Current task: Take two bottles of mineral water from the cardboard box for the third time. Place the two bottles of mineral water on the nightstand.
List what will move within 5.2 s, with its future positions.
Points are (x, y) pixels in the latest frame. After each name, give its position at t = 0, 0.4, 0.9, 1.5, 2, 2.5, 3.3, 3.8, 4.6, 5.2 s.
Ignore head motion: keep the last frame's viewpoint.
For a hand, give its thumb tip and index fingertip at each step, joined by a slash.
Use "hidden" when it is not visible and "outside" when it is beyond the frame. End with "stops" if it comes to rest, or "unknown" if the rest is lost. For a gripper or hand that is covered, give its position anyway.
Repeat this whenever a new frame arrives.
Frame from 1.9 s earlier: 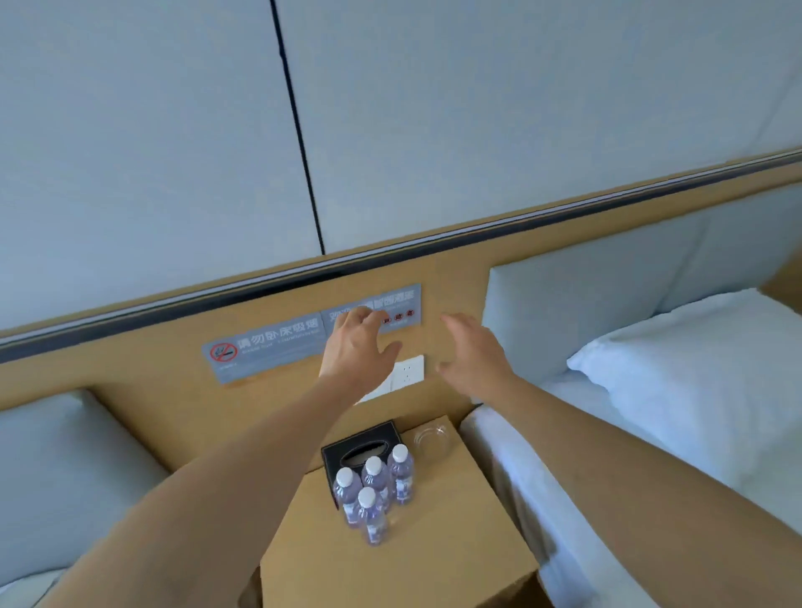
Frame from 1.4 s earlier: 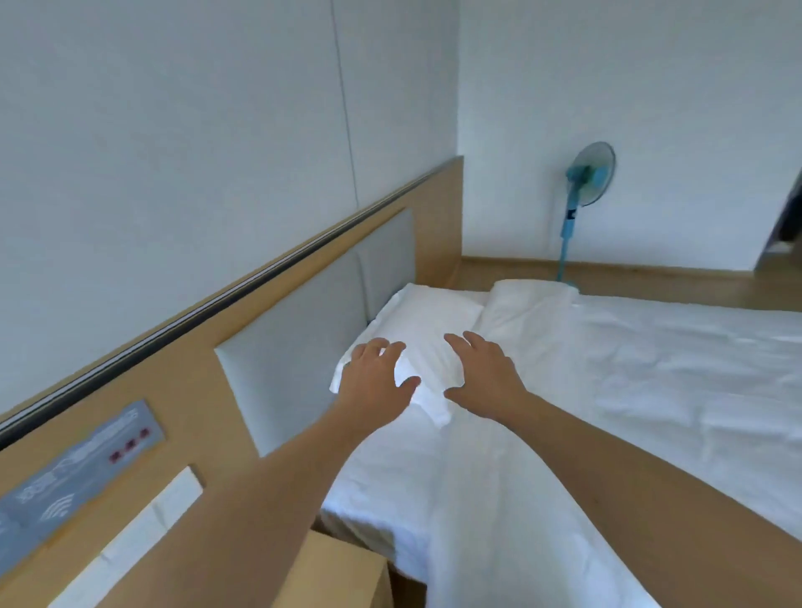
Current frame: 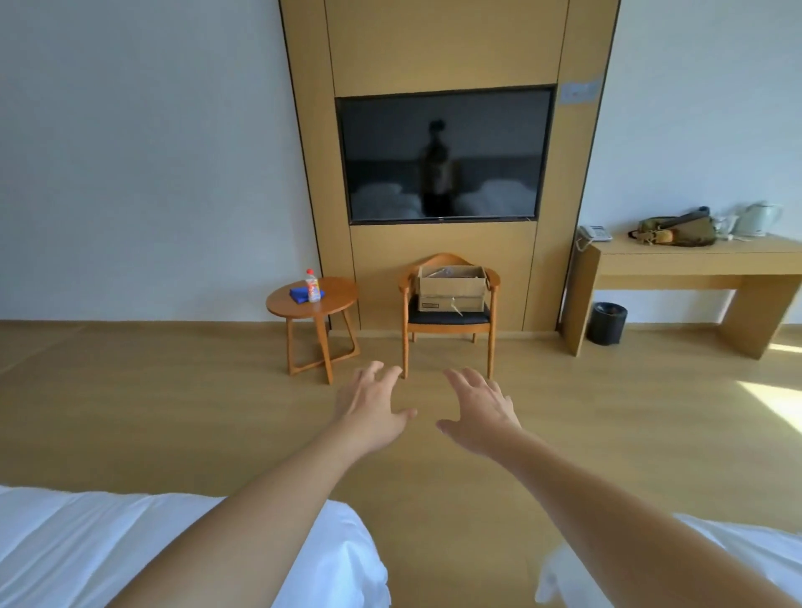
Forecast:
clear water bottle with white cap: hidden hidden (438, 276) (438, 276) (438, 276) (438, 276) (438, 276) (439, 278) (450, 256) (493, 221)
clear water bottle with white cap: hidden hidden hidden (463, 281) (463, 281) (463, 281) (463, 281) (464, 281) (467, 257) (506, 227)
left hand: (415, 405)/(397, 366) (436, 339)/(426, 312) (443, 274)/(434, 261) (431, 247)/(427, 238) (430, 247)/(426, 242) (441, 250)/(438, 248) (439, 275)/(439, 269) (439, 281)/(441, 275) (455, 255)/(455, 255) (504, 208)/(504, 219)
right hand: (435, 421)/(446, 365) (447, 349)/(460, 312) (458, 280)/(466, 258) (439, 253)/(446, 239) (439, 252)/(445, 242) (449, 255)/(453, 250) (457, 272)/(467, 277) (462, 273)/(471, 282) (465, 249)/(473, 254) (506, 214)/(511, 222)

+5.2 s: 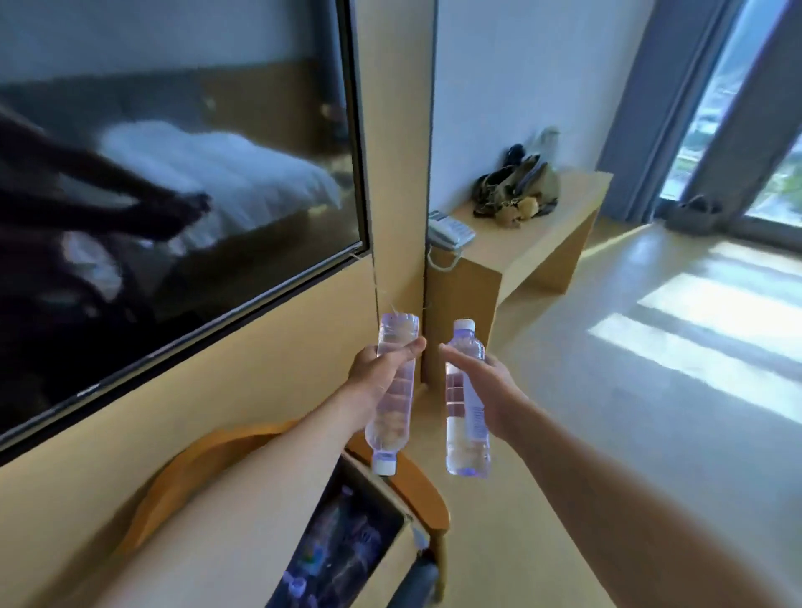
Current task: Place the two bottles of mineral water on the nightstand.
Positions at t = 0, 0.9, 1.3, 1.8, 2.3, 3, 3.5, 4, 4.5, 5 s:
clear water bottle with white cap: (392, 392) outside hidden hidden hidden hidden hidden hidden hidden hidden

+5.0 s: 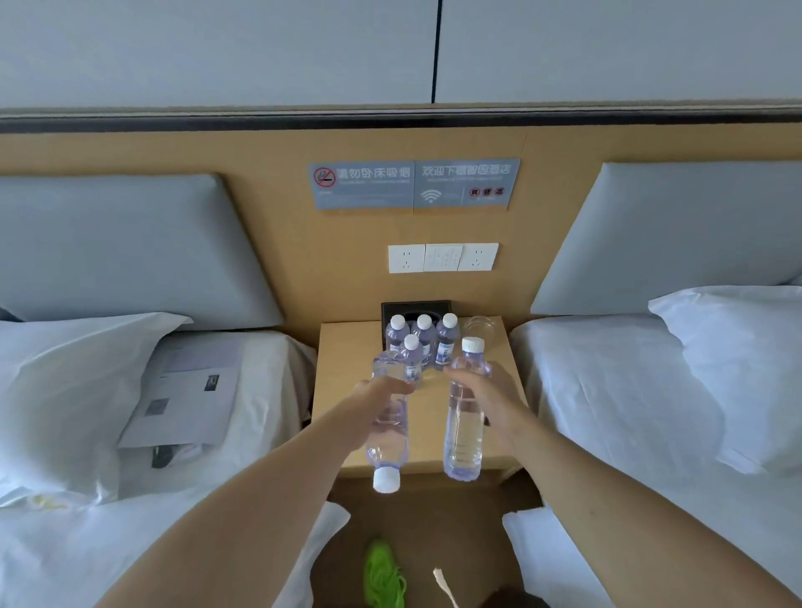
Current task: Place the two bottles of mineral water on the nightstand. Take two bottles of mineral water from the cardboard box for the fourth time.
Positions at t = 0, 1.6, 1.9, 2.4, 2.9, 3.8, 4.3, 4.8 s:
clear water bottle with white cap: (388, 420) (417, 400) (425, 393) (427, 373) (422, 373) (422, 376) (422, 376) hidden
clear water bottle with white cap: (466, 411) (437, 349) (436, 350) (436, 350) (436, 350) (436, 350) hidden hidden
left hand: (418, 387)/(398, 394) (419, 377)/(410, 378) (424, 375)/(427, 383) (409, 379)/(414, 392) (381, 383)/(376, 374) (382, 343)/(383, 326) (532, 274)/(538, 245) outside
right hand: (441, 371)/(454, 369) (426, 334)/(450, 346) (438, 351)/(441, 368) (423, 376)/(426, 369) (424, 372)/(432, 370) (420, 346)/(423, 330) (551, 300)/(584, 266) outside

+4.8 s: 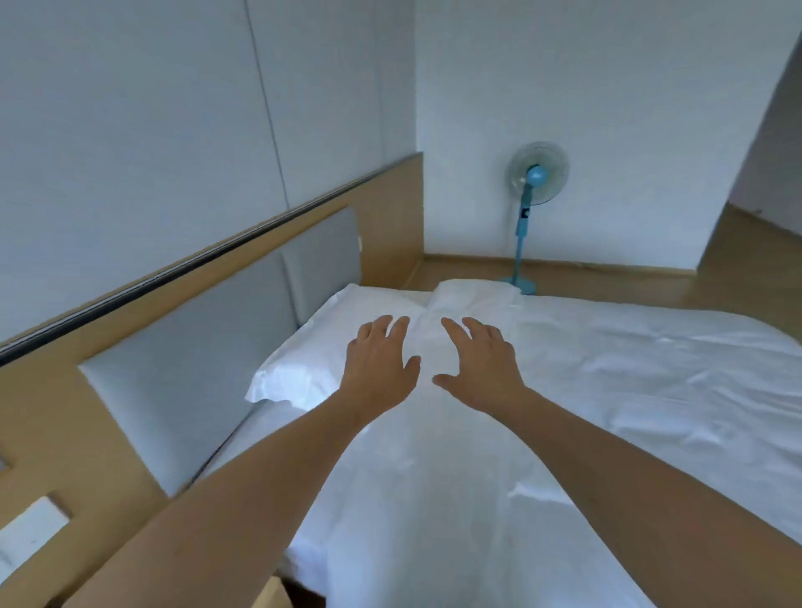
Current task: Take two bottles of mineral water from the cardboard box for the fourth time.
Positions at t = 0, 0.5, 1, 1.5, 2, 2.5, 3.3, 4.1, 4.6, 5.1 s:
left hand: (416, 355)/(401, 316) outside outside unknown
right hand: (427, 373)/(445, 315) outside outside unknown

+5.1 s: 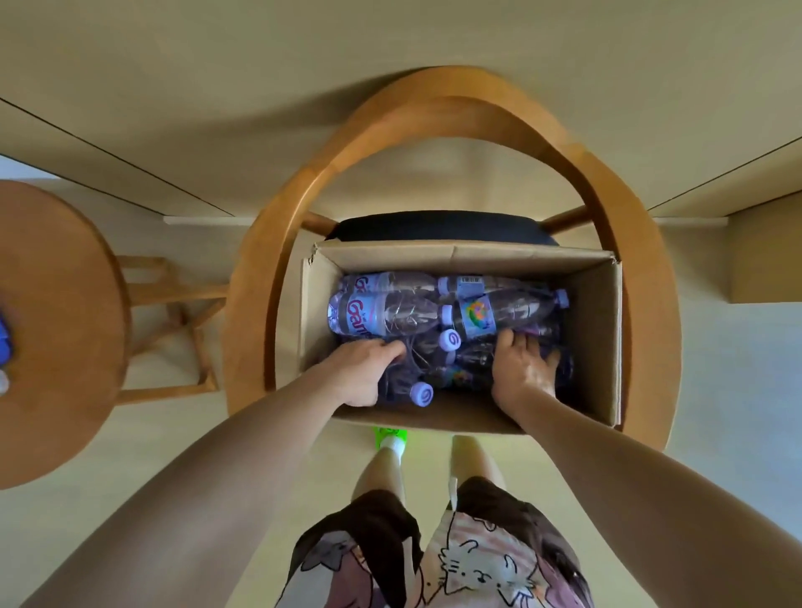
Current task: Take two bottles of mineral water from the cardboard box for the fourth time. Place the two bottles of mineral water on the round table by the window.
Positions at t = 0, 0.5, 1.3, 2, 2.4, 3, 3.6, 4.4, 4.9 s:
Ganten water bottle with blue cap and label: (395, 381) (404, 357) (577, 275) hidden hidden hidden hidden hidden hidden
Ganten water bottle with blue cap and label: (489, 367) (479, 368) (792, 356) hidden hidden hidden hidden hidden hidden
left hand: (369, 386)/(395, 360) (399, 387)/(410, 336) (777, 249)/(689, 255) unknown
right hand: (507, 381)/(506, 343) (482, 391)/(508, 346) outside/(705, 278) unknown

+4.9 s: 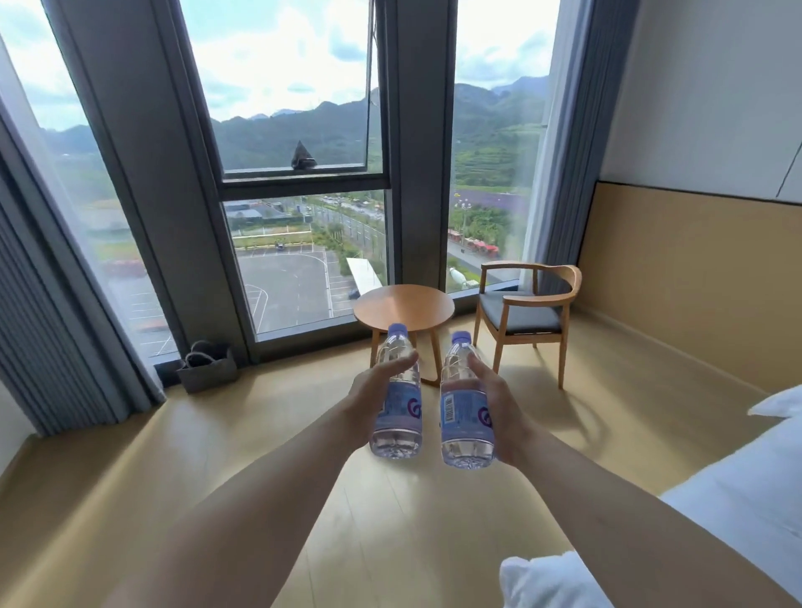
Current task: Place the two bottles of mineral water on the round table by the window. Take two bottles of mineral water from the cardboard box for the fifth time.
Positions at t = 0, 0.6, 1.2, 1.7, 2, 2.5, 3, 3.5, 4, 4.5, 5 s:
Ganten water bottle with blue cap and label: (396, 396) (394, 292) (386, 256) (381, 246) (382, 249) (386, 256) (381, 272) stops
Ganten water bottle with blue cap and label: (465, 405) (429, 292) (410, 257) (400, 244) (400, 247) (401, 254) (393, 267) stops
left hand: (419, 356)/(413, 377) (408, 277)/(403, 292) (396, 247)/(392, 258) (390, 241)/(387, 249) (387, 247)/(387, 253) (391, 259)/(384, 264) (385, 282)/(381, 277) (380, 285)/(379, 280) (380, 282)/(374, 276) (368, 256)/(356, 251) (318, 254)/(300, 250)
right hand: (464, 358)/(442, 388) (429, 274)/(419, 293) (409, 249)/(404, 262) (401, 241)/(401, 249) (397, 246)/(398, 255) (396, 263)/(403, 263) (391, 279)/(396, 277) (384, 282)/(389, 280) (385, 281)/(393, 274) (373, 256)/(371, 246) (327, 256)/(312, 244)

